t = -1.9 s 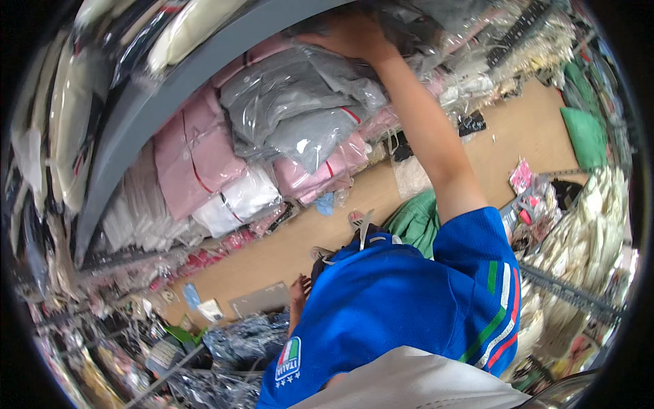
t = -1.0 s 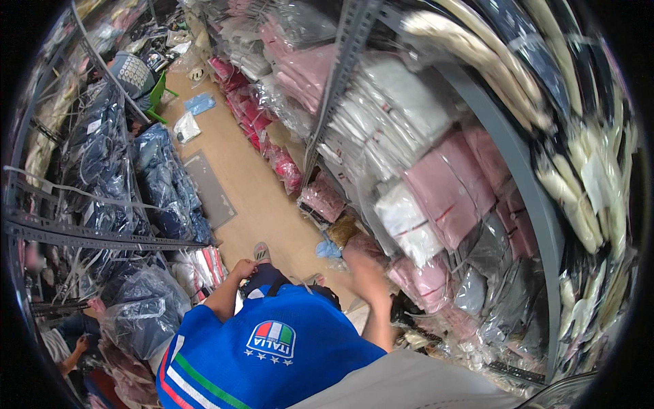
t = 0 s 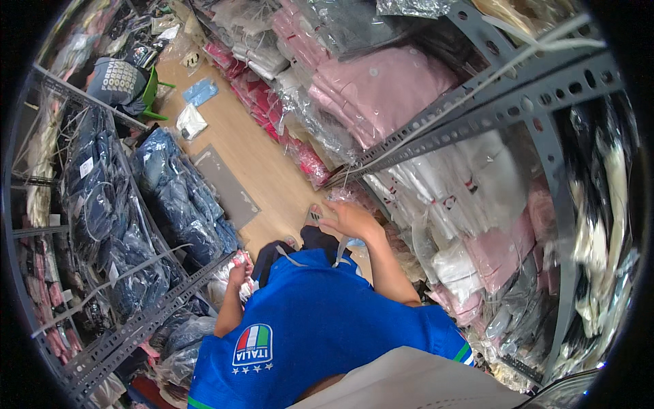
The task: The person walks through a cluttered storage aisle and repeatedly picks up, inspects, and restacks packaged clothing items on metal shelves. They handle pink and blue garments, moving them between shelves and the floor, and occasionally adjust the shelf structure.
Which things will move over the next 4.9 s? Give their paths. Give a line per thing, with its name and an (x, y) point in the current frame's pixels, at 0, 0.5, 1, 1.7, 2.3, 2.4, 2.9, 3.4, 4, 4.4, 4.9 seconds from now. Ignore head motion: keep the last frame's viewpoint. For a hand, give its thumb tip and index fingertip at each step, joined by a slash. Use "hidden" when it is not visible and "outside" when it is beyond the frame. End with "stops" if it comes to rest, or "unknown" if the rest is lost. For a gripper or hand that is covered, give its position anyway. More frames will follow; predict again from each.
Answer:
small stack of gray and white garments in plastic bags: (358, 22) (358, 22) (358, 22) (358, 22) (358, 22) (358, 22) (358, 22) (358, 22) (350, 23) (357, 18) (352, 2)
left hand: (246, 259)/(249, 265) (231, 217)/(232, 221) (212, 151)/(212, 151) (201, 174)/(200, 178) (207, 175)/(208, 179) (206, 178)/(207, 183) (206, 170)/(207, 175) (203, 175)/(204, 180) (201, 173)/(201, 180) (202, 182)/(203, 187) (203, 183)/(204, 186)
right hand: (323, 221)/(328, 203) (317, 190)/(324, 171) (334, 106)/(319, 126) (377, 83)/(349, 91) (377, 110)/(343, 110) (392, 102)/(358, 100) (353, 127)/(315, 138) (390, 104)/(352, 106) (300, 48)/(347, 42) (329, 25)/(364, 8) (347, 4)/outside

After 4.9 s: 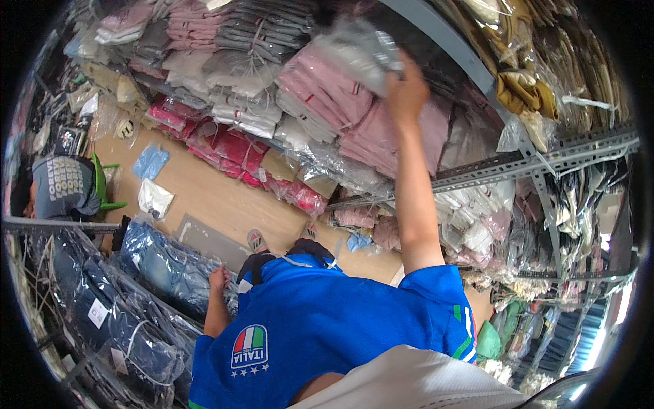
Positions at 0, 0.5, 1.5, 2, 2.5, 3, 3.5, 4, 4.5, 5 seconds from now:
small stack of gray and white garments in plastic bags: (360, 53) (351, 61) (340, 68) (352, 71) (384, 71) (355, 54) (353, 60) (361, 70) stops
left hand: (222, 264)/(224, 267) (237, 228)/(239, 231) (318, 95)/(317, 87) (314, 80)/(324, 82) (359, 53)/(367, 54) (317, 34)/(307, 23) (313, 61)/(317, 47) (244, 98)/(242, 88) (175, 244)/(178, 254) (185, 161)/(189, 167)
right hand: (388, 73)/(398, 55) (363, 102)/(375, 71) (333, 103)/(375, 55) (356, 110)/(370, 82) (361, 100)/(379, 79) (331, 79)/(344, 39) (386, 52)/(398, 49) (389, 49)/(405, 49) (407, 121)/(413, 123) (428, 152)/(433, 154)

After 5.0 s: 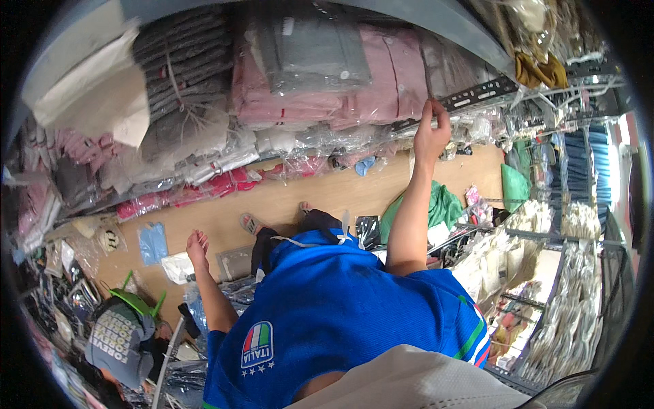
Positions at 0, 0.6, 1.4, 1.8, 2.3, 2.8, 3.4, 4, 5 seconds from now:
left hand: (194, 232)/(200, 232) (253, 262)/(255, 264) (283, 284)/(285, 286) (280, 290)/(284, 292) (229, 291)/(236, 290) (246, 308)/(254, 306) (184, 312)/(191, 310) (150, 304)/(158, 302) (150, 314)/(156, 311)
right hand: (431, 103)/(432, 100) (377, 115)/(403, 84) (349, 218)/(339, 208) (344, 187)/(338, 172) (274, 237)/(264, 203) (216, 253)/(210, 214) (153, 243)/(149, 217) (110, 254)/(115, 221) (96, 263)/(98, 230)

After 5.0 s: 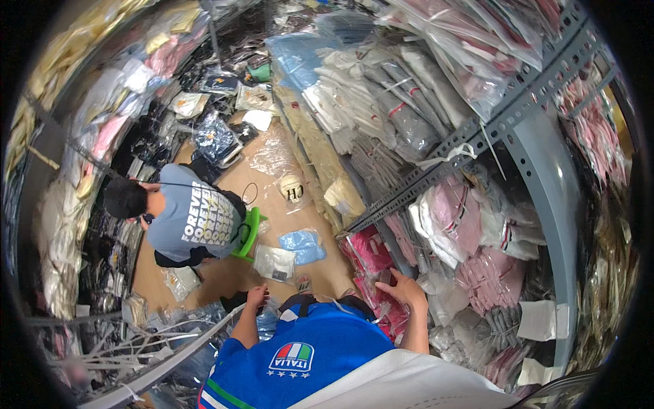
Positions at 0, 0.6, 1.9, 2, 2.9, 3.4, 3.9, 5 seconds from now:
left hand: (266, 285)/(268, 290) (274, 279)/(272, 287) (369, 264)/(362, 274) (394, 272)/(389, 281) (504, 296)/(508, 288) (364, 317)/(358, 309) (298, 286)/(293, 288) (264, 262)/(265, 271)
right hand: (377, 285)/(394, 271) (388, 281)/(407, 271) (468, 330)/(472, 328) (470, 333)/(473, 331) (463, 355)/(463, 350) (426, 323)/(425, 318) (370, 293)/(367, 275) (362, 239)/(366, 237)

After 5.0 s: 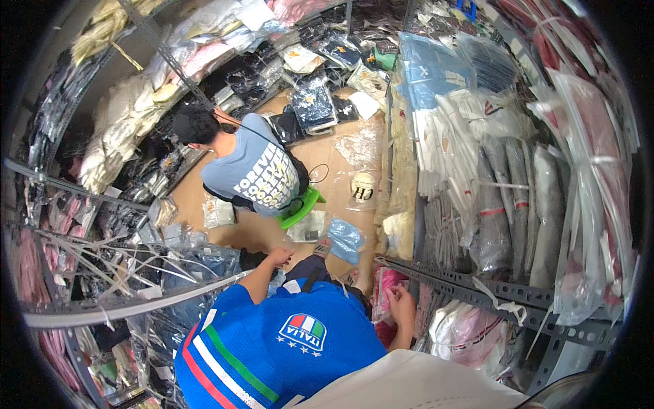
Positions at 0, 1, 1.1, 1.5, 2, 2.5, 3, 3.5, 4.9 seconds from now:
left hand: (295, 249)/(291, 257) (298, 229)/(295, 237) (298, 226)/(296, 236) (291, 229)/(288, 238) (310, 217)/(306, 225) (311, 226)/(306, 233) (316, 221)/(313, 228) (301, 228)/(298, 234) (309, 245)/(305, 250)
right hand: (388, 291)/(394, 289) (395, 267)/(401, 282) (397, 268)/(403, 283) (410, 262)/(417, 277) (411, 270)/(413, 276) (412, 274)/(415, 280) (405, 270)/(408, 271) (394, 280)/(401, 273) (397, 341)/(404, 332)

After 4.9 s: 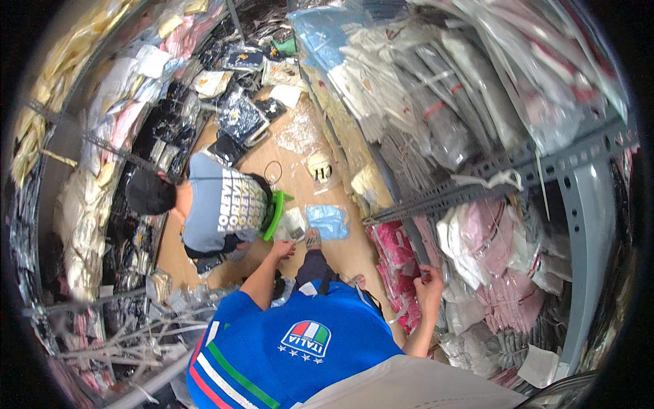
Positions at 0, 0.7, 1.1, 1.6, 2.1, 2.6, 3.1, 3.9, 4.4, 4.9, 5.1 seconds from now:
left hand: (296, 240)/(295, 247) (304, 275)/(303, 280) (304, 275)/(303, 279) (301, 286)/(300, 290) (301, 230)/(295, 234) (287, 73)/(273, 66) (293, 38)/(277, 20) (317, 61)/(312, 31) (314, 250)/(313, 244) (288, 273)/(281, 270) (281, 263)/(276, 263)
right hand: (420, 280)/(423, 268) (427, 304)/(428, 295) (421, 304)/(420, 294) (418, 304)/(418, 296) (422, 307)/(422, 296) (413, 301)/(414, 290) (388, 269)/(398, 261) (385, 266)/(390, 256) (393, 289)/(399, 276) (381, 286)/(384, 275) (361, 271)/(365, 259)

